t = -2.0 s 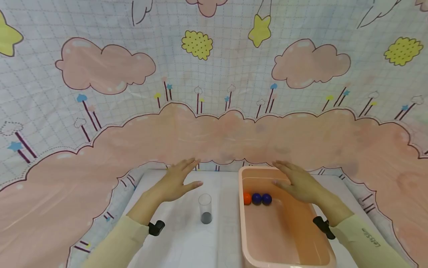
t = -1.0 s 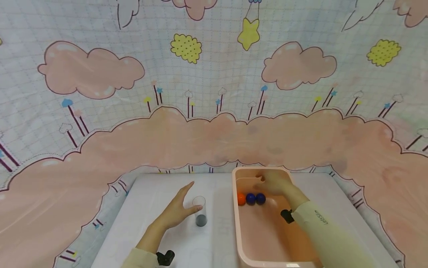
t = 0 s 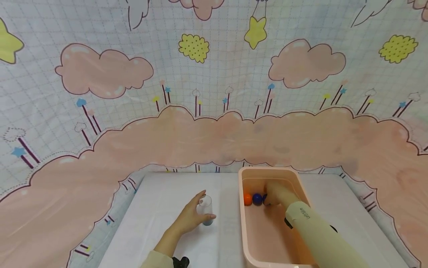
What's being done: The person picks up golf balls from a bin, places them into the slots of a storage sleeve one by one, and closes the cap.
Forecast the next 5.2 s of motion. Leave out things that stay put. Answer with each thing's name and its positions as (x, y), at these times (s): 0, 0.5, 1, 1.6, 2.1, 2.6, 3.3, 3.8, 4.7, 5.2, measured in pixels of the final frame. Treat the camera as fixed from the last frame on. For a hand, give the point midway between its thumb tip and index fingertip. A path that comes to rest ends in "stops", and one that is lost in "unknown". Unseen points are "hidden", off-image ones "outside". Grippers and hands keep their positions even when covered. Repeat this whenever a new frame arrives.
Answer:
clear plastic storage sleeve: (207, 211) (207, 209) (207, 209) (206, 209) (207, 209) (210, 207) (216, 208) (223, 208) (226, 209) (226, 208)
blue golf ball: (265, 199) (265, 198) (265, 199) (267, 198) (267, 192) (265, 186) (255, 190) (246, 192) (237, 196) (236, 197)
left hand: (206, 202) (207, 206) (207, 209) (205, 212) (206, 210) (209, 209) (215, 210) (220, 210) (224, 210) (224, 210)
right hand: (260, 202) (262, 203) (263, 201) (264, 204) (262, 194) (259, 188) (249, 192) (240, 195) (230, 199) (230, 199)

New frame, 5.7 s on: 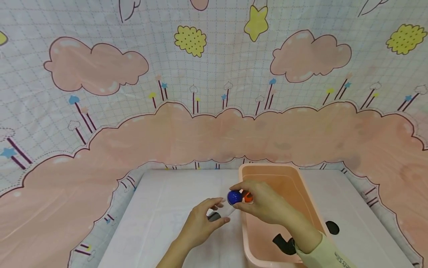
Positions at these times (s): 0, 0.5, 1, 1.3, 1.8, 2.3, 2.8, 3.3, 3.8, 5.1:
blue golf ball: (235, 198) (217, 216) (218, 216) (217, 217) stops
right hand: (228, 199) (227, 198) (228, 199) (231, 197) (243, 186) (250, 186) (253, 189) (253, 194) stops

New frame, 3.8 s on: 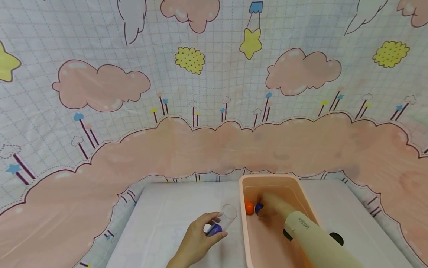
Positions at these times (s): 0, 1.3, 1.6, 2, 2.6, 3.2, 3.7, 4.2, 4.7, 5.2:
blue golf ball: (259, 208) (261, 206) (261, 202) (260, 199) (257, 199) (251, 204) (241, 210) (236, 212) stops
right hand: (253, 209) (255, 207) (254, 202) (252, 199) (250, 201) (244, 206) (236, 212) (231, 215) stops

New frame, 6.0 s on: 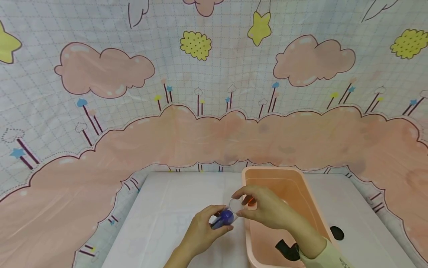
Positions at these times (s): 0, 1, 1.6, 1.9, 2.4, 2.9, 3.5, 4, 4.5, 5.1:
right hand: (231, 206) (247, 191) (252, 190) (251, 193) (245, 199) (246, 202) (246, 206) (247, 203) (247, 199) (249, 198)

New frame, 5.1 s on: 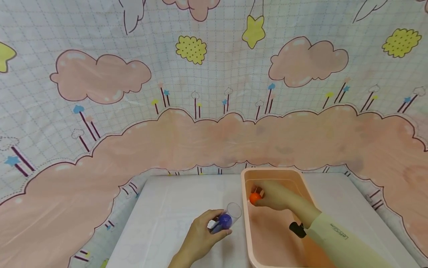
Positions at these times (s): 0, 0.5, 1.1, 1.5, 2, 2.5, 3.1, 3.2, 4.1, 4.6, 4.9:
orange golf ball: (255, 199) (254, 201) (246, 203) (240, 208) (237, 210) (236, 209) (232, 215) stops
right hand: (248, 199) (247, 202) (239, 205) (233, 209) (230, 211) (230, 211) (229, 210) (229, 211) (234, 209) (246, 208) (256, 205)

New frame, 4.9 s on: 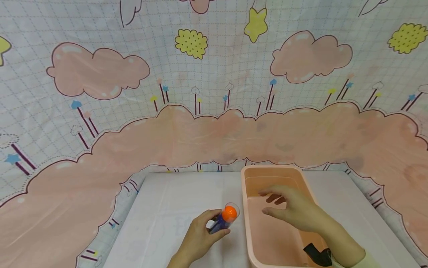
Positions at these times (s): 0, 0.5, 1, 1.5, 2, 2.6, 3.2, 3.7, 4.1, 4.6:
black round cap: (337, 229) (337, 229) (337, 229) (337, 229) (337, 229) (337, 229) (337, 228) (337, 228) (336, 227) (335, 210)
right hand: (255, 202) (283, 197) (309, 194) (322, 200) (331, 207) (331, 223) (329, 229) (330, 229) (329, 228) (329, 210)

